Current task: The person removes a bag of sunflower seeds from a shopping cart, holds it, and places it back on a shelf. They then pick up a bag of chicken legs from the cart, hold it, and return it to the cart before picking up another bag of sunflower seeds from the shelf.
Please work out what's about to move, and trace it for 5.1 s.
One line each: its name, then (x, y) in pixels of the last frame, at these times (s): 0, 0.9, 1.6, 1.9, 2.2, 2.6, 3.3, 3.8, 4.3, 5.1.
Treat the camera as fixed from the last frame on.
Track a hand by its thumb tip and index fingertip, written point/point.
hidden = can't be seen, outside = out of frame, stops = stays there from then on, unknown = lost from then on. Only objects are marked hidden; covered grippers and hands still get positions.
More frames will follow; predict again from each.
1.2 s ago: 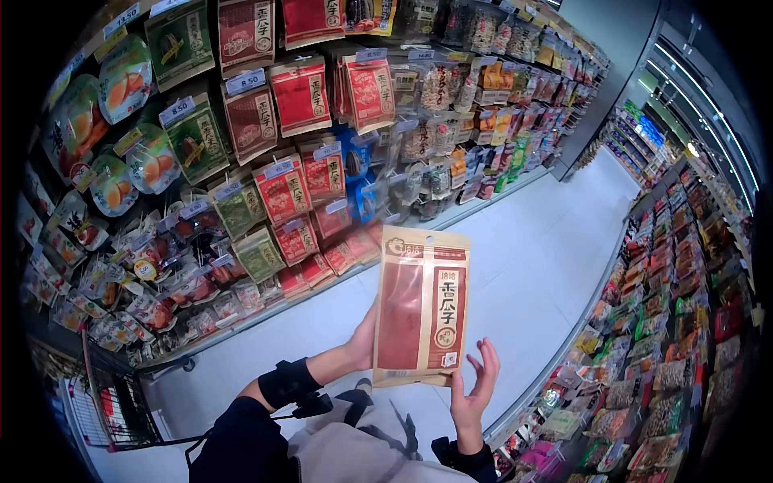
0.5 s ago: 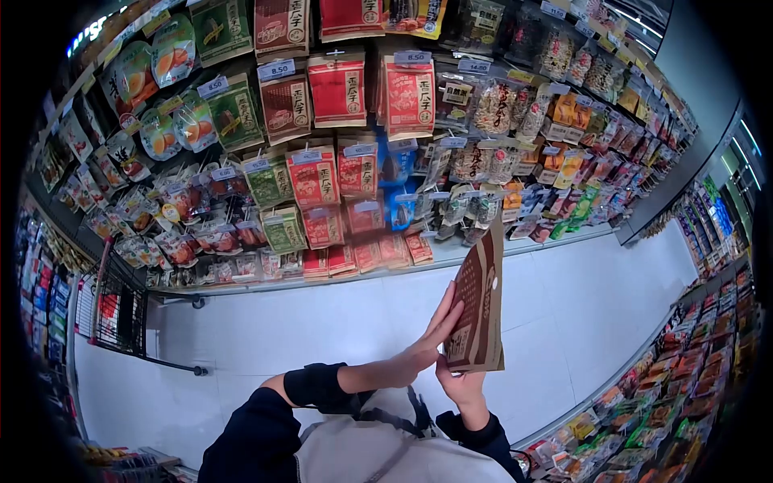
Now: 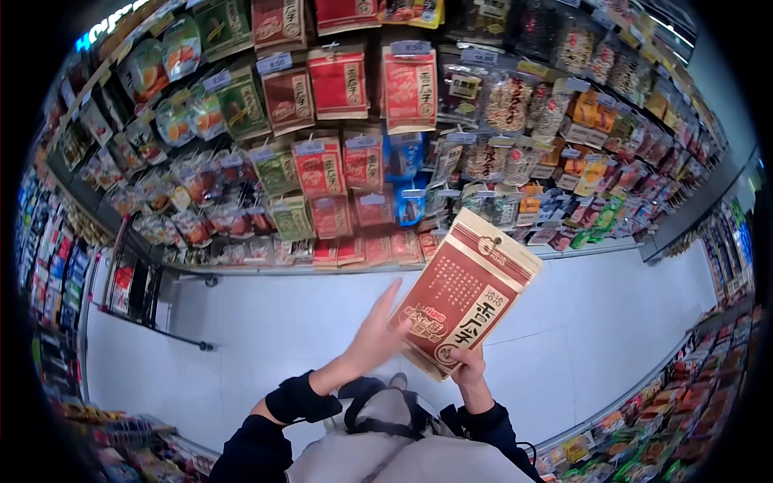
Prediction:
dark red and tan sunflower seed bag: (465, 293) (318, 239) (296, 200) (302, 169) (303, 144) (330, 138) (331, 133) (324, 123) (305, 108) (297, 97)
left hand: (411, 325)/(401, 283) (297, 276)/(291, 247) (271, 222)/(270, 206) (278, 190)/(274, 174) (281, 165)/(274, 147) (261, 101)/(253, 88) (284, 88)/(282, 86) (283, 85)/(275, 78) (276, 79)/(276, 72) (277, 62)/(281, 59)
right hand: (454, 352)/(455, 316) (322, 250)/(331, 230) (295, 204)/(304, 190) (302, 158)/(308, 150) (302, 157)/(310, 142) (318, 146)/(330, 138) (312, 143)/(326, 137) (307, 134)/(320, 127) (303, 127)/(314, 117) (296, 108)/(305, 98)

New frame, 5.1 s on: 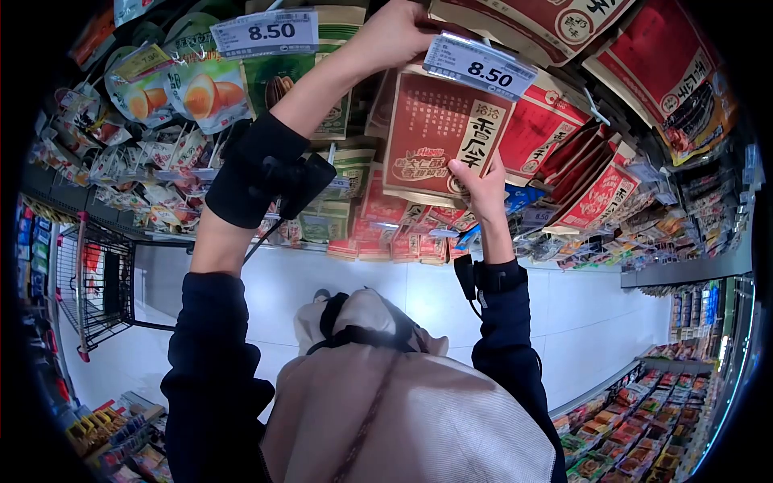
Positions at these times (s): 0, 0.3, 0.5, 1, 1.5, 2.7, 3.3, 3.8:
dark red and tan sunflower seed bag: (444, 123) (445, 113) (440, 109) (432, 109) stops
left hand: (462, 45)/(463, 35) (432, 45)/(426, 18) (426, 84)/(404, 43) (407, 119)/(383, 76) (381, 156)/(331, 102) (267, 325)/(218, 326) (198, 443)/(171, 451) outside
right hand: (452, 163)/(465, 138) (459, 150)/(473, 126) (465, 154)/(492, 128) (453, 159)/(476, 129) (504, 208)/(527, 182) (349, 269)/(338, 239) (227, 388)/(211, 367) (170, 439)/(156, 429)

